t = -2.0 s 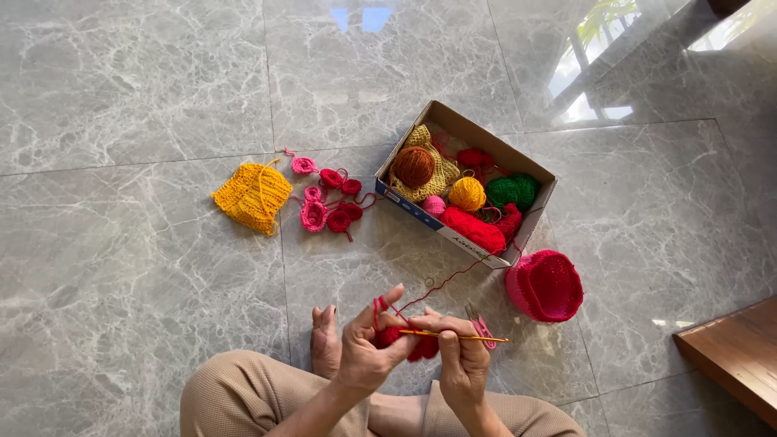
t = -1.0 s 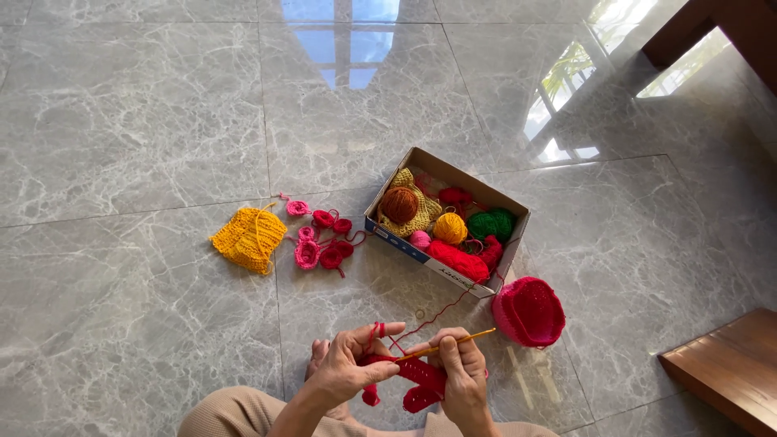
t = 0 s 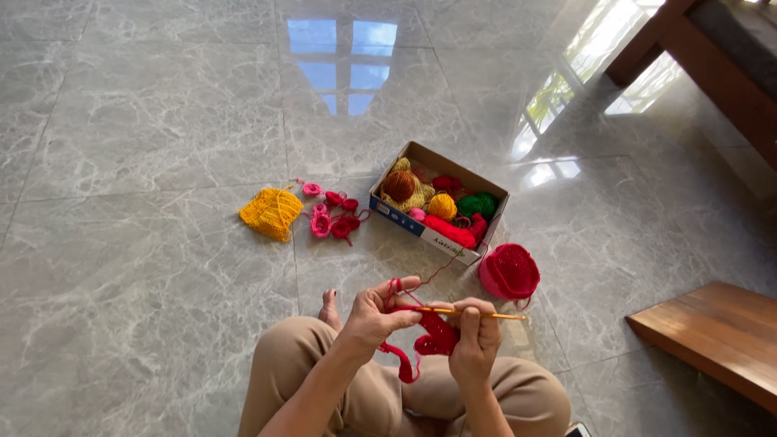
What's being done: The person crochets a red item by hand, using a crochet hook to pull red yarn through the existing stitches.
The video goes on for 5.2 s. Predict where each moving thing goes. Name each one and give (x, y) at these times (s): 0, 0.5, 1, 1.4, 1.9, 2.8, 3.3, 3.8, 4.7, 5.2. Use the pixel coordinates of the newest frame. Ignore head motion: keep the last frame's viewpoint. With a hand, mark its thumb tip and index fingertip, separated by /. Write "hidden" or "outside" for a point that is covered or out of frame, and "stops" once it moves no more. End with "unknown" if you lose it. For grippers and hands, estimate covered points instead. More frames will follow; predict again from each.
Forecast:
gold crochet hook: (459, 312) (459, 318) (438, 323) (441, 291) (422, 299) (423, 296) (427, 304) (426, 304) (423, 317) (416, 299)
red crocheted strip with working yarn: (427, 328) (421, 320) (405, 312) (400, 301) (397, 308) (397, 317) (392, 312) (391, 313) (389, 310) (391, 317)
left hand: (414, 319)/(418, 282) (413, 317)/(413, 282) (400, 311)/(398, 273) (389, 304)/(382, 271) (393, 310)/(382, 266) (385, 317)/(388, 284) (379, 313)/(379, 281) (379, 314)/(380, 283) (376, 311)/(380, 288) (393, 320)/(397, 285)
right hand: (470, 311)/(460, 310) (451, 314)/(448, 310) (425, 314)/(425, 310) (431, 291)/(426, 286) (417, 300)/(410, 293) (434, 293)/(419, 295) (418, 302)/(414, 300) (416, 303)/(413, 300) (413, 314)/(411, 308) (414, 299)/(405, 297)

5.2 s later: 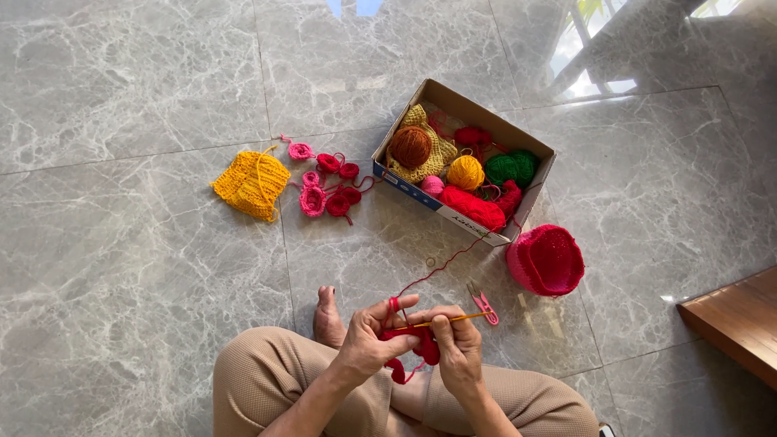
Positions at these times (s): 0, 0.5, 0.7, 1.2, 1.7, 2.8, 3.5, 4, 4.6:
gold crochet hook: (441, 320) (463, 327) (459, 324) (447, 338) (449, 337) (437, 353) (426, 346) (464, 338) (428, 343)
red crocheted strip with working yarn: (409, 341) (448, 356) (441, 351) (415, 326) (415, 326) (385, 336) (388, 360) (409, 346) (398, 351)
left hand: (413, 343)/(416, 298) (382, 315)/(375, 325) (385, 332)/(387, 239) (418, 322)/(366, 259) (377, 290)/(358, 257) (411, 337)/(362, 255) (403, 335)/(373, 267) (393, 336)/(375, 258) (403, 340)/(386, 268)
right hand: (438, 321)/(427, 317) (472, 319)/(460, 327) (471, 319)/(456, 322) (431, 332)/(422, 321) (438, 336)/(432, 326) (422, 350)/(419, 340) (414, 342)/(411, 334) (461, 336)/(450, 337) (421, 338)/(414, 332)

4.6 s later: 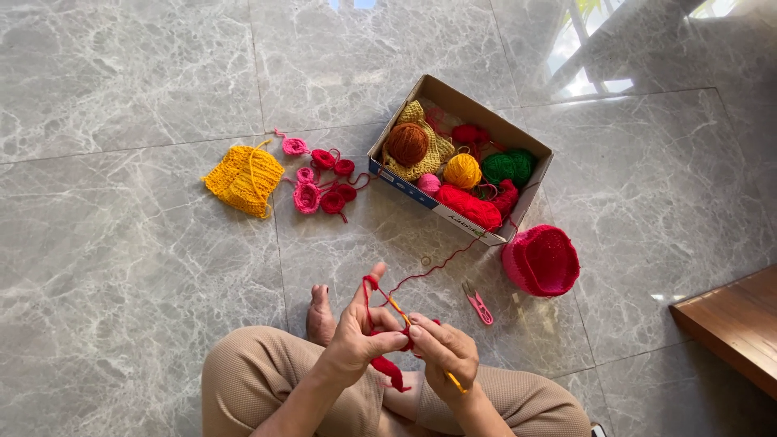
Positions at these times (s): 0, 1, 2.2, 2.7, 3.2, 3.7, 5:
gold crochet hook: (426, 344) (462, 346) (449, 334) (460, 327) (445, 348) (459, 354) (417, 343)
red crocheted strip with working yarn: (396, 352) (405, 361) (416, 347) (413, 350) (402, 339) (407, 336) (400, 325)
left hand: (401, 340)/(384, 267) (392, 357)/(400, 278) (407, 348)/(402, 280) (394, 350)/(399, 285) (392, 337)/(391, 281) (387, 328)/(394, 291) (404, 330)/(381, 269)
right hand: (419, 339)/(412, 333) (461, 344)/(449, 343) (447, 336)/(438, 327) (466, 325)/(454, 330) (430, 350)/(429, 347) (448, 347)/(442, 341) (408, 334)/(402, 329)

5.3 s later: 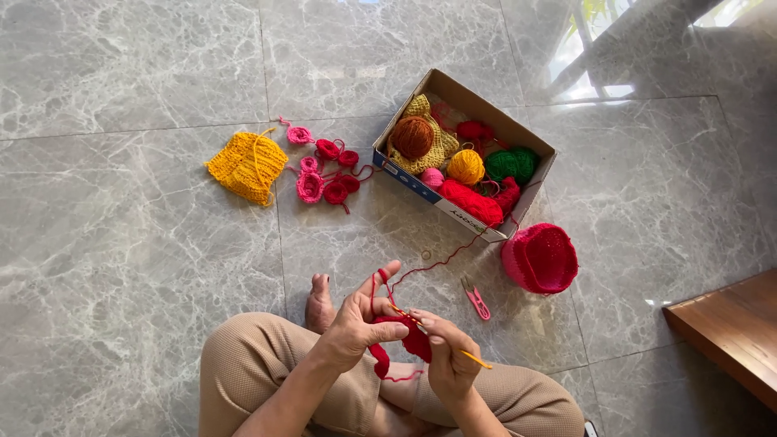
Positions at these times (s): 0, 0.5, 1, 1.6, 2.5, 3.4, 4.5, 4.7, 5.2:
gold crochet hook: (442, 337) (452, 343) (443, 339) (469, 340) (452, 329) (468, 351) outside (504, 426) (511, 382)
red crocheted strip with working yarn: (409, 335) (408, 342) (410, 336) (413, 342) (415, 336) (420, 346) (457, 425) (461, 406) (470, 378)
left hand: (403, 334)/(399, 265) (408, 336)/(399, 276) (398, 331)/(404, 276) (403, 340)/(409, 292) (410, 336)/(401, 270) (412, 345)/(404, 271) (457, 425)/(443, 342) (456, 410)/(437, 329) (474, 385)/(447, 284)
right hand: (432, 334)/(427, 328) (438, 339)/(431, 333) (432, 337)/(426, 329) (465, 337)/(454, 335) (447, 327)/(437, 322) (462, 348)/(455, 345) outside/(490, 426) (492, 413)/(495, 408) (498, 377)/(496, 367)

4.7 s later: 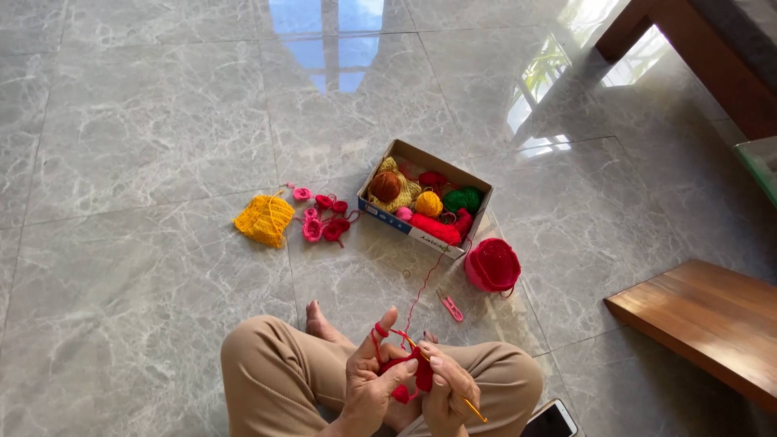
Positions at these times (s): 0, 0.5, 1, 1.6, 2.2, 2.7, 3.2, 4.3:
gold crochet hook: (444, 378) (449, 348) (443, 336) (440, 346) (445, 331) (441, 339) (433, 312) (434, 321)
red crocheted strip with working yarn: (413, 367) (417, 346) (413, 337) (397, 336) (401, 340) (394, 345) (397, 319) (402, 341)
left hand: (408, 369)/(392, 313) (418, 346)/(396, 279) (405, 333)/(386, 278) (384, 332)/(377, 284) (385, 330)/(385, 287) (378, 334)/(389, 290) (406, 328)/(391, 279) (382, 338)/(387, 301)
right hand: (436, 371)/(437, 365) (441, 347)/(437, 338) (445, 340)/(435, 329) (437, 346)/(432, 338) (454, 333)/(441, 329) (443, 340)/(432, 337) (432, 308)/(417, 307) (448, 316)/(434, 321)

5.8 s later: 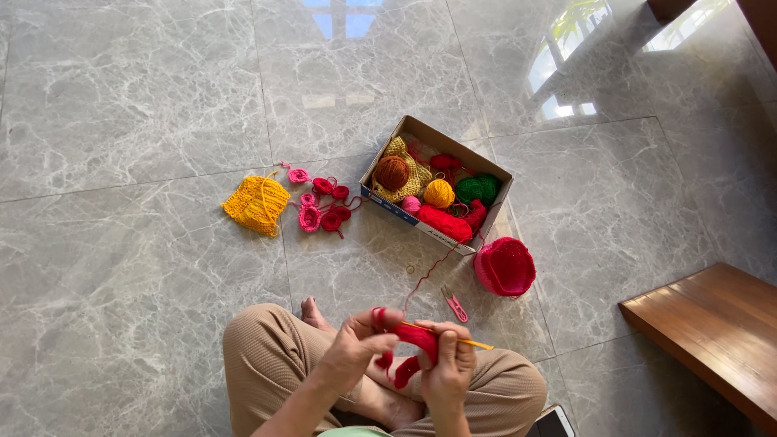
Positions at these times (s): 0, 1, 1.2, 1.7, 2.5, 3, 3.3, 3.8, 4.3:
gold crochet hook: (447, 335) (434, 356) (432, 353) (457, 361) (432, 364) (456, 374) (459, 374) (452, 354) (449, 348)
red crocheted strip with working yarn: (415, 339) (399, 345) (403, 349) (406, 357) (401, 355) (397, 362) (403, 367) (402, 362) (407, 361)
left hand: (393, 344)/(400, 320) (415, 351)/(375, 277) (406, 348)/(380, 278) (389, 344)/(380, 276) (389, 348)/(394, 293) (377, 344)/(387, 311) (394, 358)/(397, 299) (387, 346)/(394, 302) (403, 351)/(405, 307)
right hand: (451, 335)/(438, 332) (420, 348)/(420, 336) (425, 350)/(425, 343) (460, 363)/(448, 357) (426, 357)/(424, 354) (458, 375)/(447, 368) (458, 374)/(447, 365) (466, 357)/(450, 352) (457, 349)/(444, 346)

